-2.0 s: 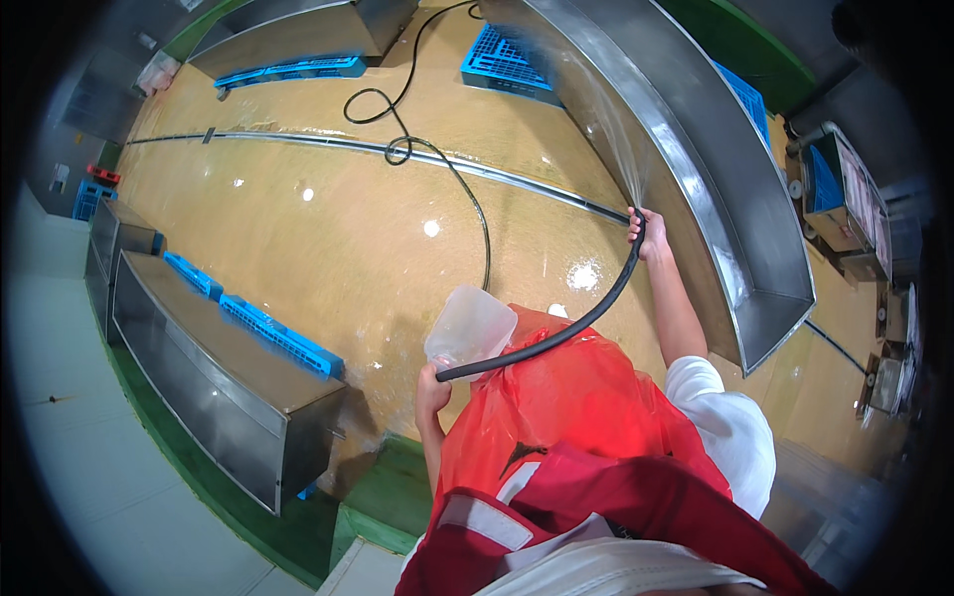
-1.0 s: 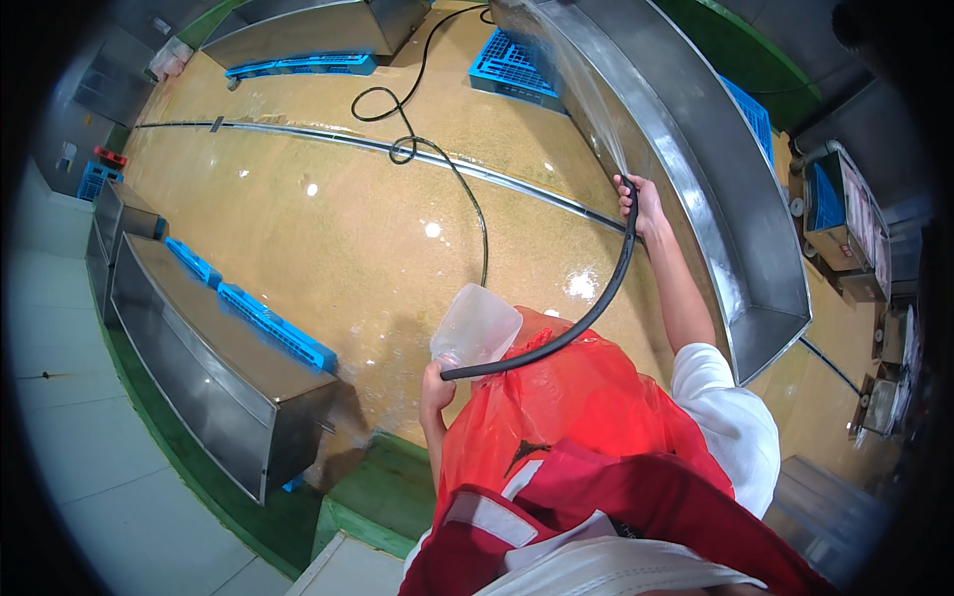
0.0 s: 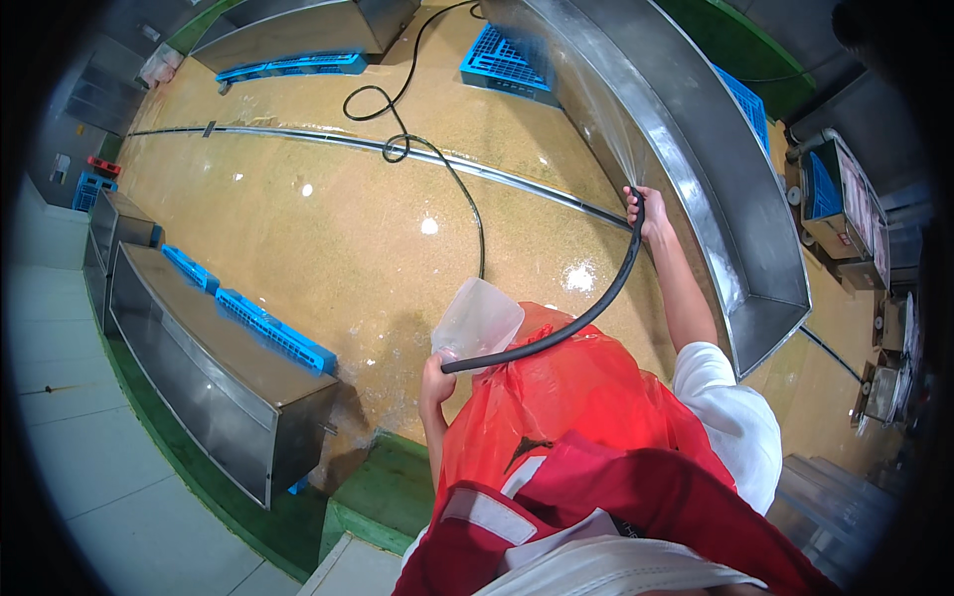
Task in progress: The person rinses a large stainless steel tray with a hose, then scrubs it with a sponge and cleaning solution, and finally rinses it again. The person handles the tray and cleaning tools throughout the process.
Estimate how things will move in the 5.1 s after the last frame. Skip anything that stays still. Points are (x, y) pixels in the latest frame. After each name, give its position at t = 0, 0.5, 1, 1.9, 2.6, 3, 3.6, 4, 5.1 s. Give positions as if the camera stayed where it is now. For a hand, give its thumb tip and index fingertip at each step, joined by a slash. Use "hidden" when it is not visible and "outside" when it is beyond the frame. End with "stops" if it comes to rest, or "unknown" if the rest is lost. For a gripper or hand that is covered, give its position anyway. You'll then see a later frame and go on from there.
black rubber water hose: (575, 325) (576, 338) (579, 359) (586, 375) (583, 367) (600, 378) (582, 359) (589, 332) (631, 357)
translucent plastic jug scoop: (477, 323) (478, 323) (493, 318) (515, 315) (504, 313) (538, 315) (504, 313) (497, 317) (573, 355)
left hand: (447, 372)/(455, 360) (446, 367)/(454, 357) (447, 346)/(459, 339) (462, 331)/(475, 327) (455, 333)/(468, 329) (484, 327)/(493, 322) (459, 342)/(470, 335) (461, 361)/(472, 350) (550, 410)/(555, 396)
right hand: (637, 188)/(627, 189) (657, 227)/(649, 226) (686, 316)/(681, 310) (684, 380)/(679, 374) (690, 356)/(684, 350) (695, 408)/(692, 402) (671, 295)/(661, 290) (652, 203)/(639, 201) (687, 283)/(682, 285)

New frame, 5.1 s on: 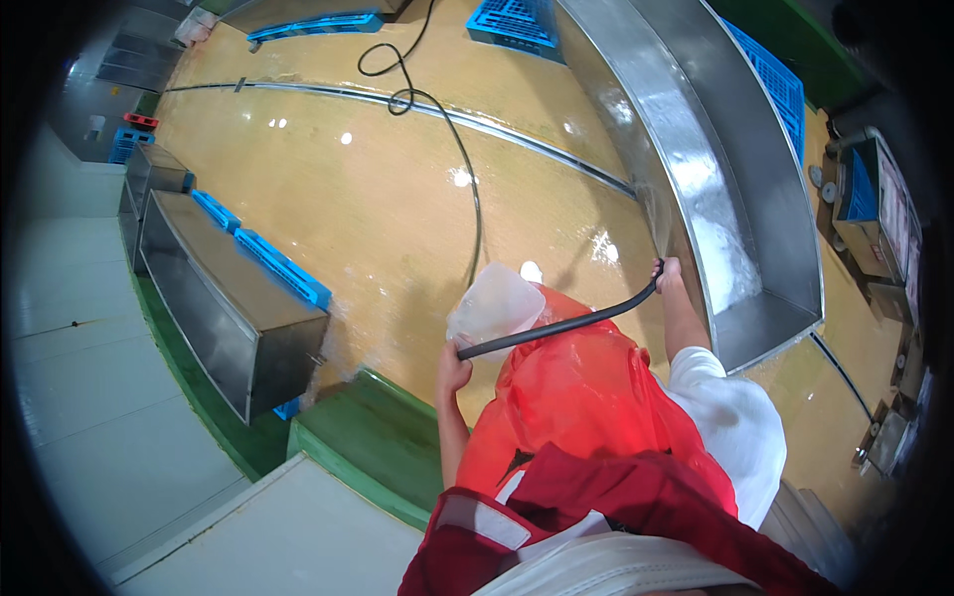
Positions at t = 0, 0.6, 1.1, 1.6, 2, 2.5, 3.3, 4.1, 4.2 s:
black rubber water hose: (571, 323) (675, 391) (732, 431) (747, 463) (778, 467) (824, 414) (840, 404) (854, 338) (856, 333)
translucent plastic jug scoop: (495, 308) (598, 406) (675, 457) (686, 497) (721, 494) (781, 434) (804, 410) (812, 370) (814, 366)
left hand: (460, 360)/(468, 347) (583, 447)/(587, 443) (668, 494)/(670, 493) (690, 523)/(691, 521) (716, 519)/(719, 517) (768, 471)/(770, 464) (796, 444)/(797, 442) (808, 411)/(810, 403) (811, 407)/(812, 398)
right hand: (664, 254)/(657, 255) (696, 273)/(690, 279) (728, 306)/(723, 304) (746, 377)/(745, 374) (794, 387)/(790, 381) (843, 317)/(837, 311) (828, 333)/(826, 335) (856, 222)/(850, 220) (858, 215)/(852, 212)

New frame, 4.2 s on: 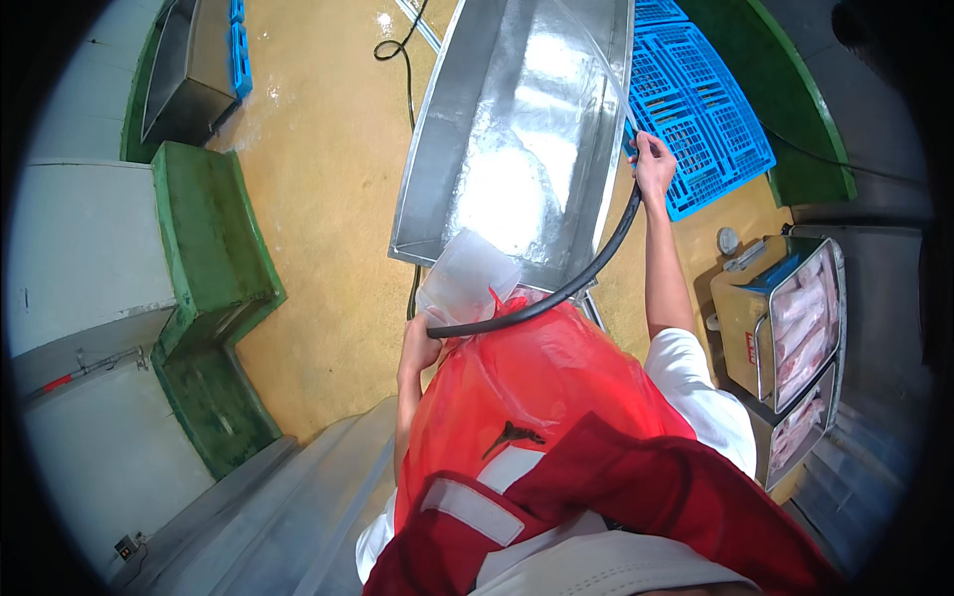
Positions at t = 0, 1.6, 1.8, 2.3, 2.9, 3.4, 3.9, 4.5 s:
black rubber water hose: (566, 292) (572, 267) (571, 270) (580, 266) (585, 267) (583, 269) (582, 263) (584, 253)
left hand: (435, 332)/(442, 321) (451, 325)/(444, 313) (452, 325)/(443, 315) (453, 321)/(448, 308) stops
right hand: (641, 134)/(637, 134) (644, 119)/(641, 120) (641, 124)/(638, 125) (652, 123)/(648, 123) (661, 128)/(657, 128) (663, 129)/(659, 129) (674, 124)/(670, 122) (684, 121)/(681, 118)

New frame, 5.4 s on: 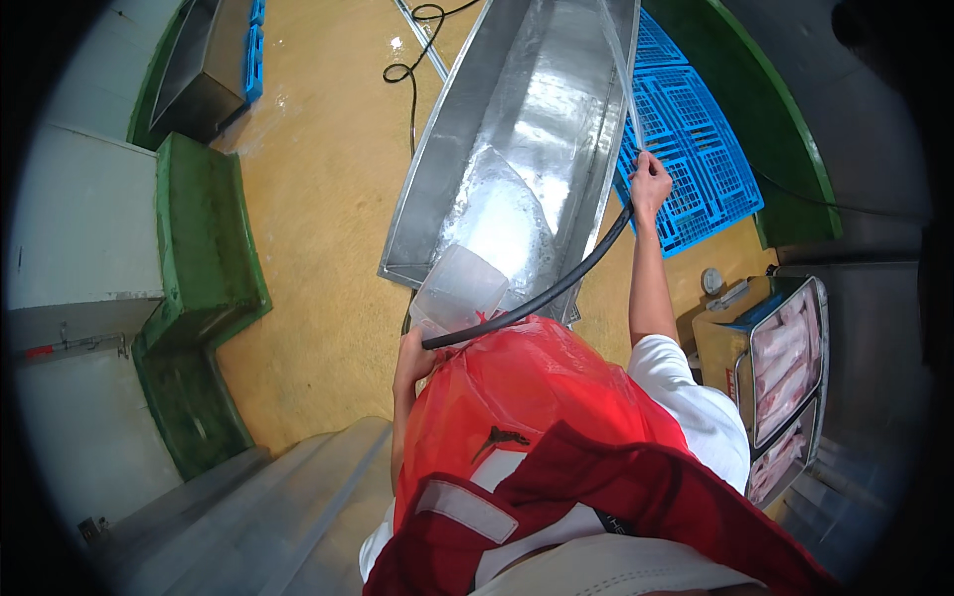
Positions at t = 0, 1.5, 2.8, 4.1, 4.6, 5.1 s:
black rubber water hose: (560, 286) (519, 333) (536, 339) (542, 318) (514, 316) (433, 319)
translucent plastic jug scoop: (458, 294) (451, 333) (456, 327) (461, 315) (429, 294) (375, 274)
left hand: (441, 347)/(436, 331) (441, 390)/(449, 375) (444, 383)/(451, 370) (442, 372)/(449, 357) (391, 338)/(402, 330) (324, 300)/(336, 295)
right hand: (644, 155)/(641, 153) (555, 273)/(558, 273) (538, 265)/(546, 269) (565, 165)/(563, 177) (582, 191)/(582, 193) (573, 293)/(572, 299)

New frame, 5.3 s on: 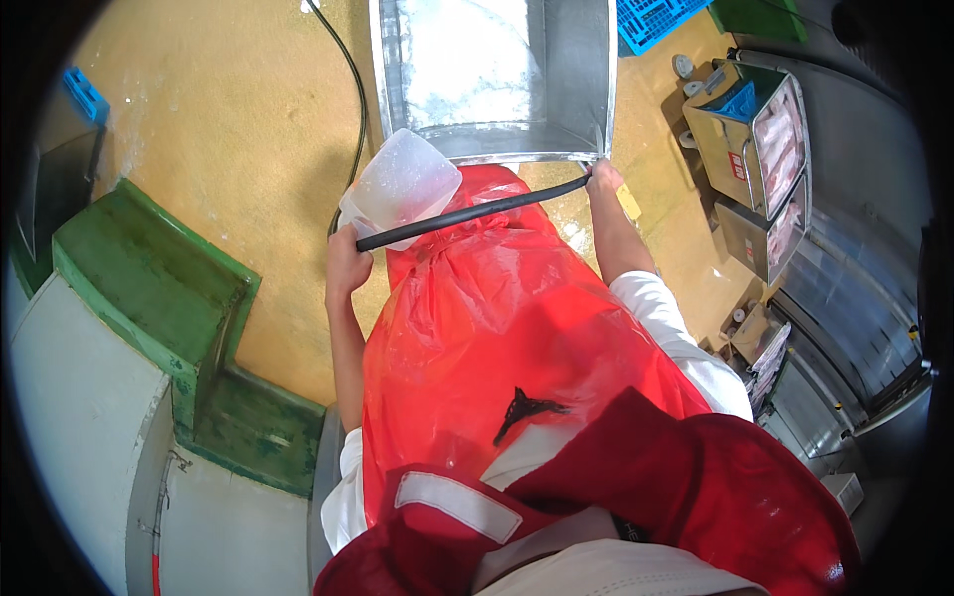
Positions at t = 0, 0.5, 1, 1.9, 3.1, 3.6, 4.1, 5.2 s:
black rubber water hose: (480, 210) (498, 178) (506, 160) (541, 112) (447, 228) (385, 212) (323, 207) (462, 206)
translucent plastic jug scoop: (400, 186) (395, 170) (399, 174) (428, 156) (423, 179) (480, 24) (422, 13) (474, 158)
left hand: (353, 247)/(364, 232) (352, 233)/(358, 217) (365, 232)/(373, 218) (388, 215)/(393, 201) (382, 176)/(393, 167) (453, 16)/(443, 11) (413, 25)/(420, 12) (458, 170)/(458, 147)
right hand: (602, 160)/(598, 163) (627, 69)/(627, 74) (632, 46)/(631, 51) outside (542, 280)/(538, 271) (502, 292)/(500, 282) (434, 235)/(427, 225) (444, 206)/(440, 193)

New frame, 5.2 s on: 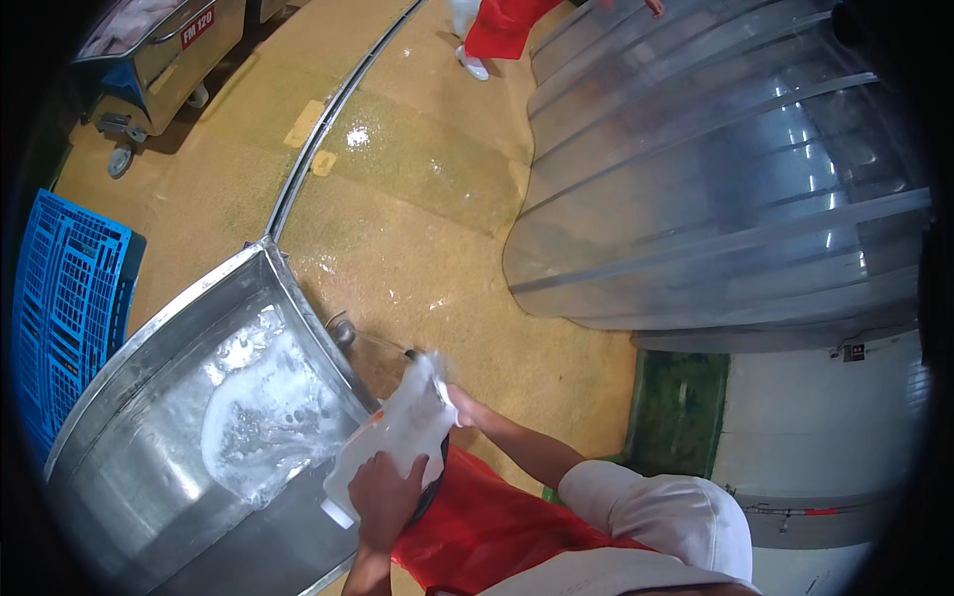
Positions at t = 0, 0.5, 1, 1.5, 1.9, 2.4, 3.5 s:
black rubber water hose: (422, 358) (460, 440) (476, 475) (469, 472) (423, 385) (454, 421) (471, 487)
translucent plastic jug scoop: (391, 444) (327, 466) (264, 477) (349, 437) (377, 477) (370, 502) (325, 439)
left hand: (423, 462)/(393, 472) (344, 486)/(325, 480) (283, 478)/(272, 482) (331, 461)/(329, 455) (387, 517)/(370, 509) (435, 501)/(402, 508) (323, 451)/(315, 444)
right hand: (434, 380)/(423, 392) (447, 353)/(439, 364) (457, 381)/(450, 383) (451, 389)/(444, 395) (439, 401)/(431, 404) (443, 401)/(431, 400) (460, 401)/(453, 402)

